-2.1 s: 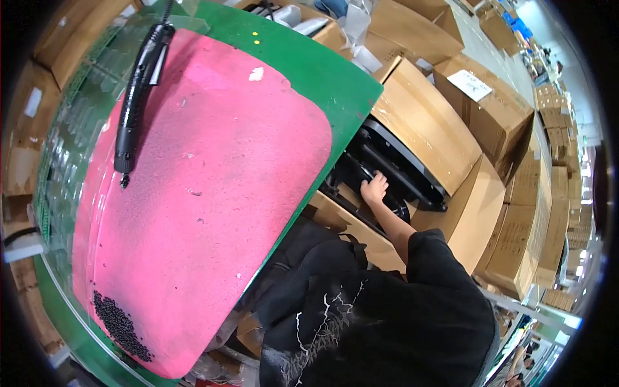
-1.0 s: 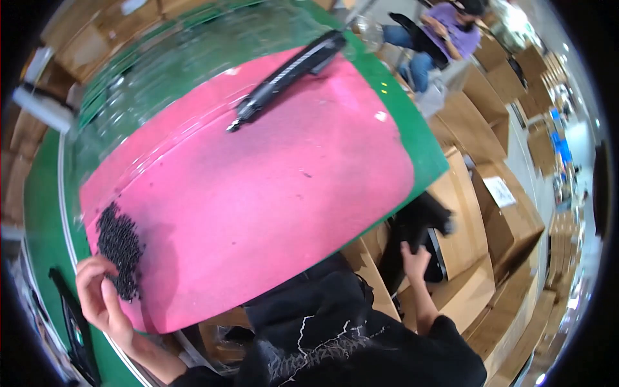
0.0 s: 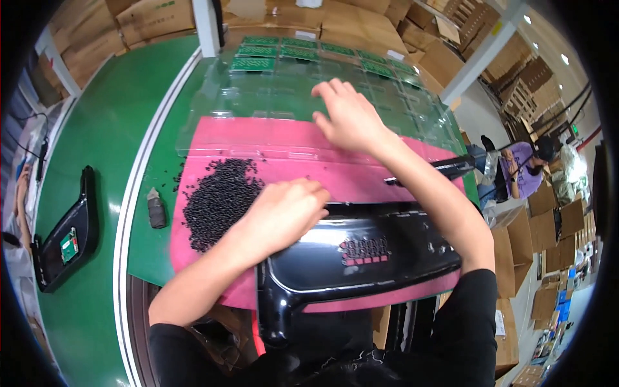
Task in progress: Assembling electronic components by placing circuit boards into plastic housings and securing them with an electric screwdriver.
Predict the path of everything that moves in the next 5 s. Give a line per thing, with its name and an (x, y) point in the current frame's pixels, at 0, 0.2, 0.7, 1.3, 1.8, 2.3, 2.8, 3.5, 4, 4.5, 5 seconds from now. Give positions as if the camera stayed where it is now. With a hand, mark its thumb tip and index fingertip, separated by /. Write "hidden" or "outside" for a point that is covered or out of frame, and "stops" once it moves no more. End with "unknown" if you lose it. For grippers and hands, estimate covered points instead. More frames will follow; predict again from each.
black plastic housing: (366, 252) (361, 250) (333, 279) stops
green circuit board: (337, 61) (337, 61) (299, 60) (378, 218) (358, 261) (351, 245) (342, 242) (337, 250) stops
black electric screwdriver: (440, 170) (440, 170) (440, 170) (440, 170) (440, 170) (440, 170) (440, 170) (417, 164) (428, 163) (413, 252) (421, 260)
left hand: (322, 213)/(317, 201) (323, 214)/(318, 206) (331, 207)/(337, 180) (322, 227)/(349, 182) (320, 281)/(338, 239) (316, 271)/(328, 227) (307, 266)/(321, 224) (243, 183)/(246, 170) (260, 166)/(259, 164) (320, 248)/(316, 234) (319, 247)/(312, 235)
right hand: (320, 115)/(319, 94) (310, 84)/(313, 68) (319, 69)/(308, 55) (412, 196)/(419, 188) (383, 283)/(395, 248) (373, 263)/(384, 232) (366, 263)/(375, 230) (448, 148)/(453, 139) (451, 134)/(434, 115) (483, 278)/(463, 225) (485, 286)/(454, 231)

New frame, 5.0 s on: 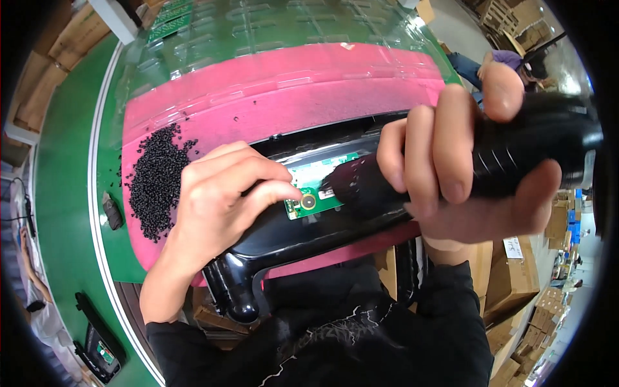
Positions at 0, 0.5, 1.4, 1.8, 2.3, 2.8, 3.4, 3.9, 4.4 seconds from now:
black electric screwdriver: (459, 160) (462, 121) (457, 169) (439, 150) (430, 114) (425, 105) (465, 202) (451, 242) (452, 241)
left hand: (297, 192)/(281, 178) (298, 212)/(286, 200) (310, 213)/(292, 194) (291, 194)/(292, 170) (266, 154)/(261, 149) (282, 175)/(269, 168) (308, 205)/(301, 206) (303, 195)/(296, 222) (307, 199)/(299, 223)
right hand: (566, 182)/(503, 87) (456, 130)/(416, 88) (588, 199)/(551, 108) (567, 124)/(460, 42) (381, 125)/(338, 86) (288, 184)/(311, 125) (581, 212)/(549, 159) (545, 325)/(555, 239) (533, 336)/(545, 240)

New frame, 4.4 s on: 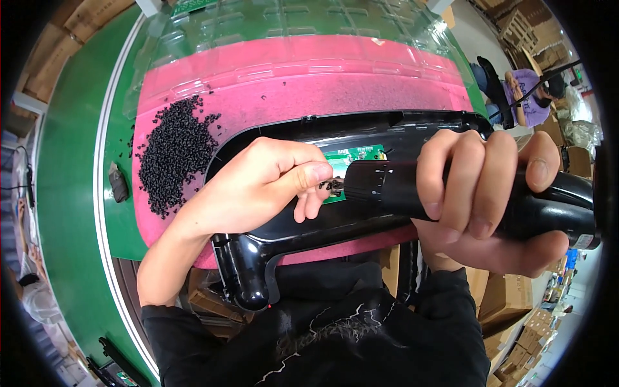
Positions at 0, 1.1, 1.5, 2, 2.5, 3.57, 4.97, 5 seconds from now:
black plastic housing: (348, 205) (348, 205) (348, 205) (348, 205) (348, 205) (348, 205) (361, 174) (357, 173)
black electric screwdriver: (469, 195) (465, 190) (461, 167) (445, 162) (476, 185) (499, 184) (429, 86) (429, 86)
left hand: (330, 168)/(320, 194) (323, 163)/(321, 173) (318, 145)/(293, 159) (318, 168)/(302, 161) (331, 194)/(325, 177) (325, 218)/(341, 166) (259, 150)/(251, 140) (254, 150)/(245, 142)
right hand: (553, 280)/(549, 175) (556, 248)/(532, 157) (428, 231)/(393, 139) (362, 242)/(362, 156) (561, 275)/(524, 160) (555, 219)/(517, 145) (531, 196)/(540, 188) (532, 206)/(543, 205)

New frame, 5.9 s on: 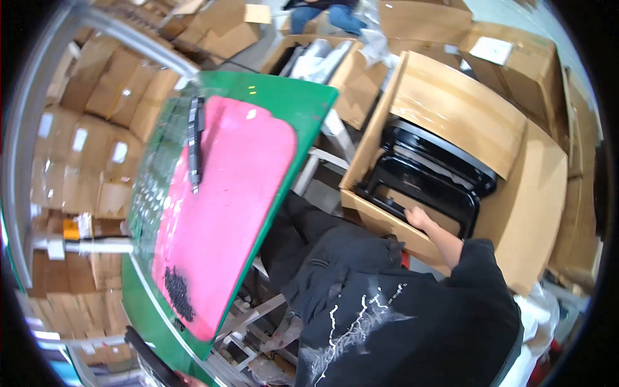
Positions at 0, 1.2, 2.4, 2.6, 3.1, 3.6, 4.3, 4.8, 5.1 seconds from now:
black plastic housing: (153, 360) (174, 373) stops
black plastic housing: (421, 189) (269, 170) (239, 232) stops
green circuit board: hidden hidden (136, 197) (149, 237) (173, 244) (200, 240) (201, 242) (189, 248) (189, 248)
left hand: (164, 385)/(163, 378) (166, 263)/(161, 250) (182, 250)/(158, 238) (180, 254)/(146, 238) (202, 265)/(175, 237) (220, 268)/(199, 247) (223, 271)/(202, 248) (171, 266)/(165, 261) (184, 264)/(180, 261)
right hand: (402, 210)/(409, 214) (300, 184)/(291, 180) (150, 175)/(139, 181) (161, 216)/(143, 220) (198, 224)/(186, 209) (234, 224)/(209, 209) (238, 222)/(210, 211) (211, 113)/(194, 98) (185, 105)/(187, 92)

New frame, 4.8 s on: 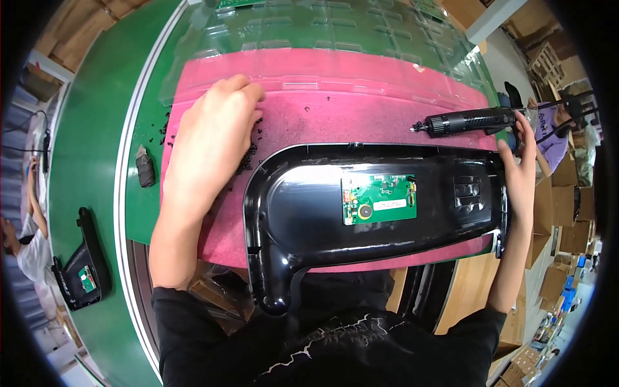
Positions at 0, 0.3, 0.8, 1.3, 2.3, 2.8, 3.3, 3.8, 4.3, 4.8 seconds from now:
black electric screwdriver: (469, 121) (470, 109) (511, 142) (491, 186) (513, 185) (502, 169) (492, 182) (461, 213) (463, 162) (452, 162)
left hand: (254, 111)/(255, 95) (253, 117)/(254, 107) (331, 142)/(327, 134) (342, 175)/(343, 161) (337, 164)/(337, 155) (339, 205)/(349, 190) (348, 194)/(352, 184) (362, 184)/(365, 175) (336, 149)/(335, 140) (336, 154)/(337, 144)
right hand: (504, 139)/(516, 112) (504, 91)/(509, 86) (579, 146)/(541, 97) (586, 219)/(547, 143) (558, 202)/(524, 142) (513, 178)/(484, 134) (561, 215)/(535, 150) (551, 318)/(569, 217) (474, 184)/(430, 119) (469, 185)/(425, 119)

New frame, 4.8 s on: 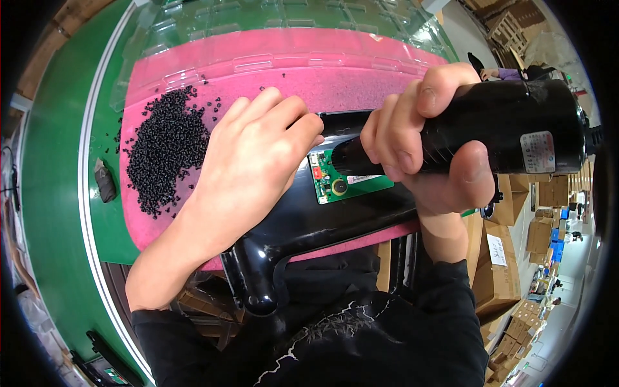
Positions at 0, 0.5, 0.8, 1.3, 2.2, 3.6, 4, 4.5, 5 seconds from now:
black electric screwdriver: (464, 131) (475, 129) (491, 127) (492, 122) (497, 184) (487, 206) (510, 203) (505, 181) (499, 175)
black plastic housing: (350, 198) (350, 198) (350, 198) (350, 198) (350, 198) (350, 198) (350, 198) (362, 185) (357, 186)
left hand: (309, 141)/(308, 129) (310, 142)/(307, 133) (315, 153)/(314, 143) (311, 151)/(311, 143) (348, 179)/(338, 172) (335, 185)/(338, 168) (345, 250)/(364, 113) (305, 136)/(300, 114) (314, 143)/(320, 120)
right hand: (495, 156)/(423, 86) (453, 145)/(407, 83) (524, 122)/(480, 90) (511, 138)/(460, 91) (588, 223)/(572, 155) (569, 279)/(561, 181) (565, 272)/(558, 189) (543, 199)/(502, 142) (537, 199)/(493, 141)

